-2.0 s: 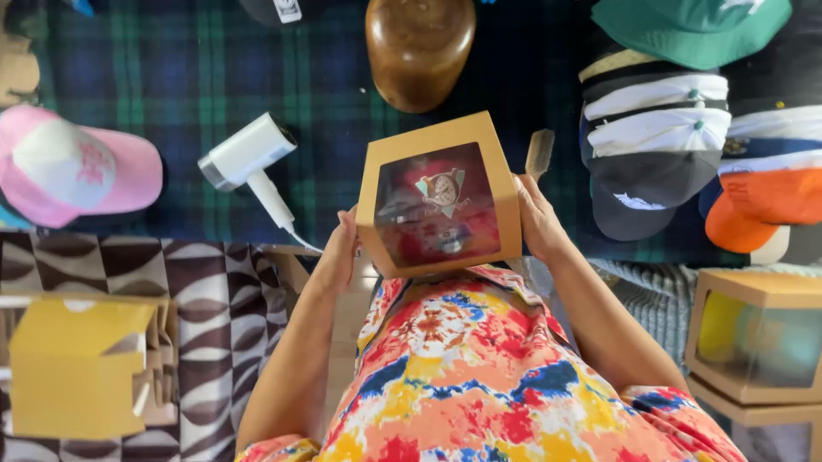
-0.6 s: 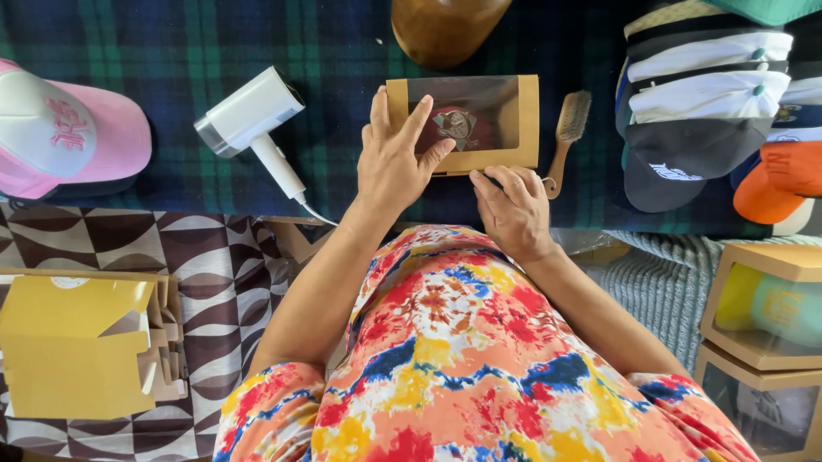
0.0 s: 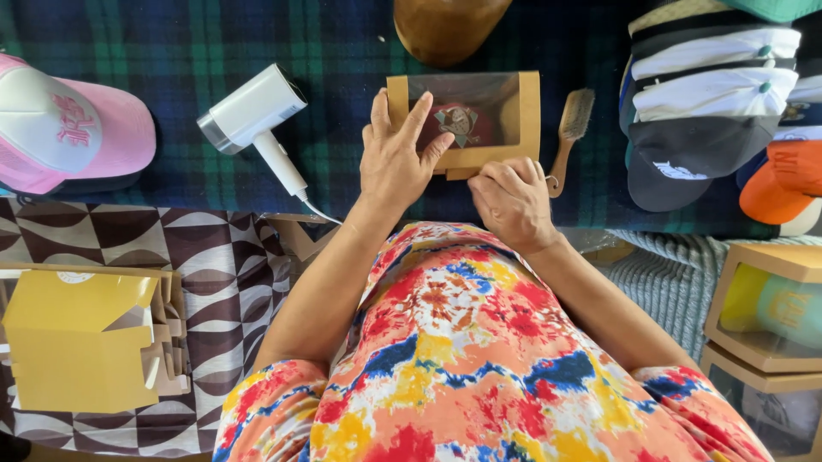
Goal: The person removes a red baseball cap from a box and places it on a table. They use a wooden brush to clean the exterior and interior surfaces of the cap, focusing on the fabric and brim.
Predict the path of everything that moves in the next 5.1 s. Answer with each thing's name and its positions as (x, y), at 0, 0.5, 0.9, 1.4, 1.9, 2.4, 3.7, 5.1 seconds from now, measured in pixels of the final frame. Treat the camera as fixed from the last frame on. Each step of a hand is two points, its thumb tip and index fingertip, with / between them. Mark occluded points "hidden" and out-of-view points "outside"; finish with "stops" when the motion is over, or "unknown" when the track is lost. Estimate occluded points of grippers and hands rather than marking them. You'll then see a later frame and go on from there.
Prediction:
cardboard cap box with clear window: (464, 122) (464, 122) (467, 123) (478, 109) (470, 110) (469, 77) outside (206, 35)
red baseball cap: (461, 124) (461, 124) (461, 124) (461, 124) (461, 124) (453, 126) (567, 113) (443, 122)
left hand: (450, 138)/(429, 96) (463, 149)/(428, 94) (458, 169)/(432, 99) (464, 134)/(467, 115) (441, 143)/(414, 111) (403, 74)/(375, 21) outside (439, 165)/(405, 139)
right hand: (471, 179)/(475, 185) (476, 184)/(476, 180) (471, 184)/(475, 185) (471, 177)/(476, 167) (525, 101)/(548, 79) (477, 174)/(461, 158) (675, 116)/(690, 98) (452, 170)/(490, 154)

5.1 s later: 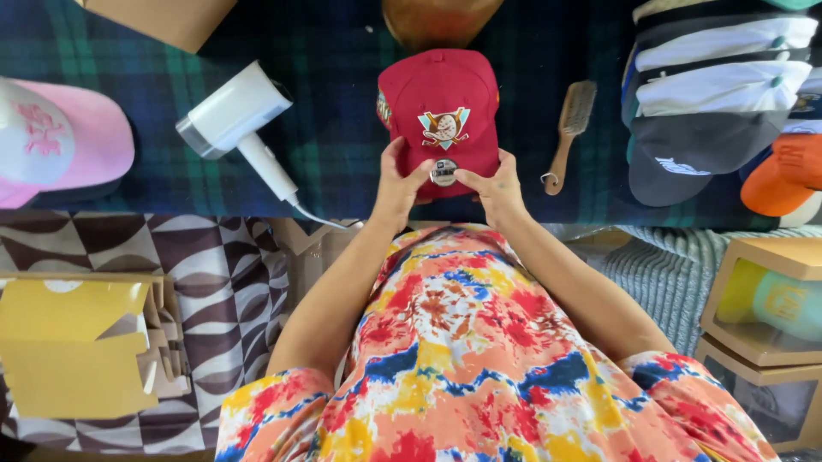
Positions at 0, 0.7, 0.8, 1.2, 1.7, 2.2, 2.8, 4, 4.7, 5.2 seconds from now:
red baseball cap: (439, 122) (441, 127) (440, 126) (440, 126) (454, 172) (455, 168) (444, 73) (455, 34) (454, 123) (452, 114)
left hand: (436, 163)/(399, 134) (431, 173)/(403, 144) (430, 175)/(402, 144) (432, 182)/(401, 142) (415, 192)/(406, 165) (405, 158)/(393, 148) (370, 59)/(399, 7) outside (392, 152)/(393, 146) (387, 150)/(386, 149)
right hand: (450, 168)/(489, 149) (452, 161)/(486, 161) (450, 162)/(486, 162) (441, 160)/(488, 158) (524, 121)/(479, 150) (492, 174)/(476, 167) (491, 47)/(480, 9) outside (528, 134)/(509, 127) (509, 147)/(503, 147)

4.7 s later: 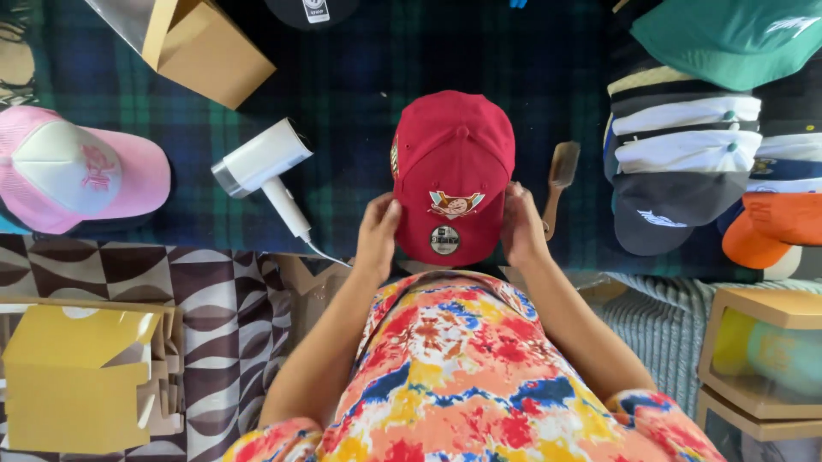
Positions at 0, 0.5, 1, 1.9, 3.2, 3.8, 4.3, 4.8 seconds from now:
wooden brush: (560, 182) (560, 182) (560, 182) (560, 182) (567, 172) (486, 99) (484, 97) (480, 94)
left hand: (397, 198)/(398, 194) (393, 197)/(392, 196) (424, 92)/(432, 89) (405, 113)/(411, 113) (412, 232)/(392, 211) (482, 207)/(496, 189) (486, 199)/(493, 187) (487, 198)/(493, 186)
right hand: (517, 186)/(500, 181) (501, 198)/(496, 197) (461, 94)/(462, 103) (470, 100)/(457, 112) (558, 204)/(566, 199) (512, 113)/(506, 99) (511, 111)/(502, 97) (505, 119)/(499, 111)

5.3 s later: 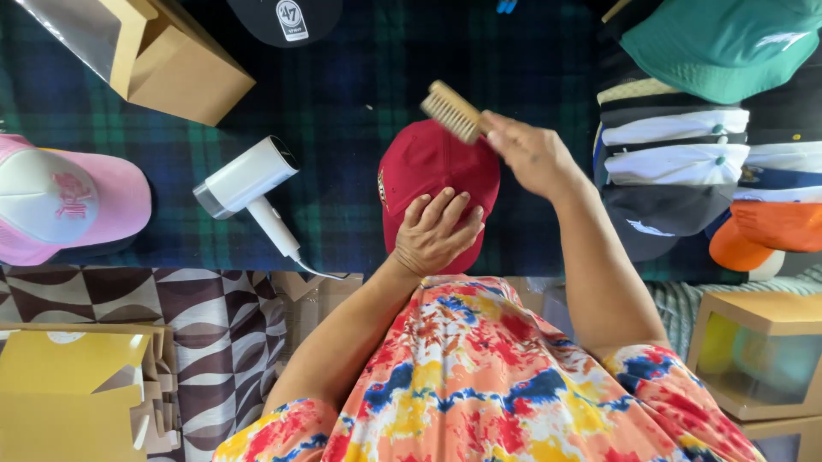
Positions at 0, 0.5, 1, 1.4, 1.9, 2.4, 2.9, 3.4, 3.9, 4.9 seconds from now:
wooden brush: (460, 115) (461, 147) (457, 153) (518, 141) (519, 178) (510, 204) (531, 187) (498, 135) (513, 142) (441, 175)
left hand: (474, 226)/(480, 215) (476, 226)/(481, 217) (482, 227)/(484, 216) (481, 226)/(484, 216) (401, 245)/(398, 237) (402, 244)/(402, 241) (402, 242)/(402, 241) (403, 246)/(403, 244) (402, 244)/(404, 244) (418, 184)/(399, 206)
right hand: (490, 143)/(482, 128) (495, 178)/(486, 153) (494, 177)/(482, 155) (521, 186)/(525, 159) (526, 202)/(524, 188) (517, 237)/(525, 212) (527, 221)/(532, 204) (516, 175)/(517, 158) (533, 174)/(526, 159) (452, 218)/(449, 208)

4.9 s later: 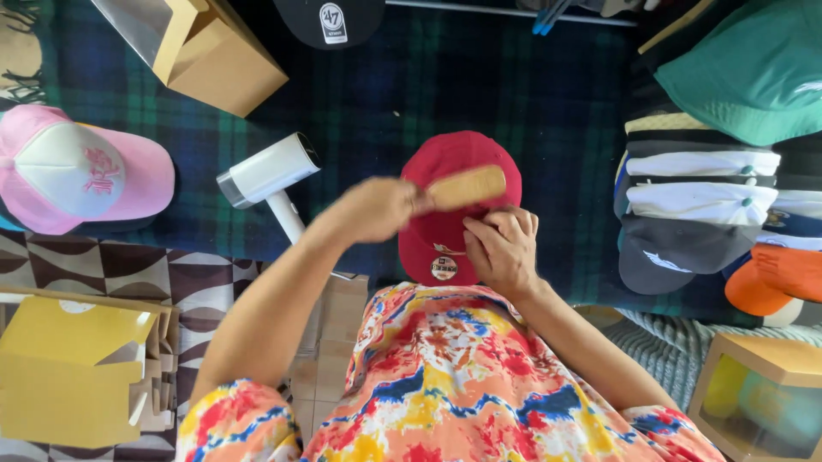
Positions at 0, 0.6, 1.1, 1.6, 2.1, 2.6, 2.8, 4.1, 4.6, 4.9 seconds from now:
wooden brush: (460, 190) (430, 129) (424, 125) (444, 121) (433, 136) (440, 142) (390, 148) (428, 194) (404, 202) (375, 212)
left hand: (435, 196)/(414, 215) (422, 123)/(406, 140) (406, 130)/(390, 151) (425, 119)/(407, 140) (405, 153)/(394, 178) (411, 157)/(396, 176) (375, 156)/(362, 173) (401, 233)/(391, 242) (389, 243)/(388, 248) (373, 240)/(370, 255)
right hand: (465, 232)/(463, 222) (466, 229)/(463, 222) (465, 229)/(462, 220) (468, 228)/(465, 220) (466, 230)/(463, 223) (465, 230)/(462, 222) (468, 230)/(463, 222) (491, 177)/(492, 160) (489, 166)/(493, 143) (488, 167)/(490, 143)

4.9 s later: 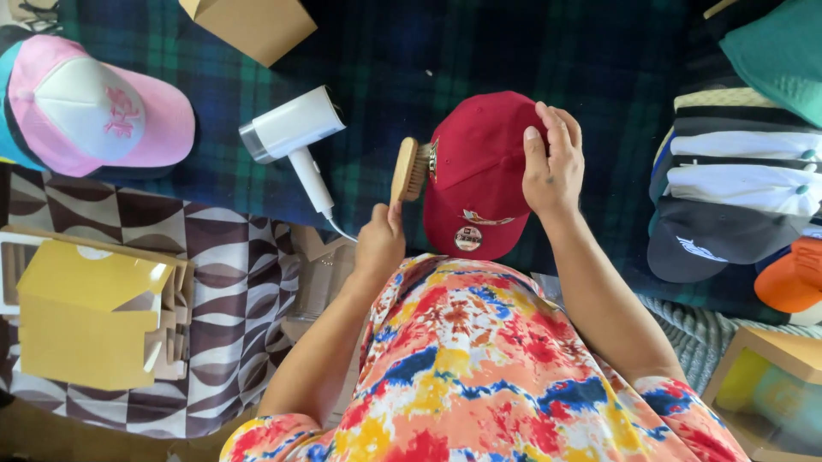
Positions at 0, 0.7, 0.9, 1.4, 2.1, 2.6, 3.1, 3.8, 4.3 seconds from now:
red baseball cap: (482, 173) (483, 175) (484, 173) (489, 165) (500, 164) (501, 165) (503, 166) (500, 160) (498, 167)
wooden brush: (407, 175) (420, 158) (416, 161) (472, 71) (534, 96) (479, 85) (498, 83) (458, 78) (445, 104)
left hand: (403, 203)/(397, 220) (409, 193)/(403, 210) (406, 196)/(405, 209) (452, 100)/(427, 112) (496, 91)/(471, 102) (463, 81)/(438, 105) (489, 72)/(459, 82) (438, 96)/(413, 118) (437, 89)/(418, 103)
right hand: (535, 132)/(540, 107) (552, 131)/(549, 116) (550, 131)/(549, 113) (556, 137)/(557, 126) (511, 190)/(513, 179) stops

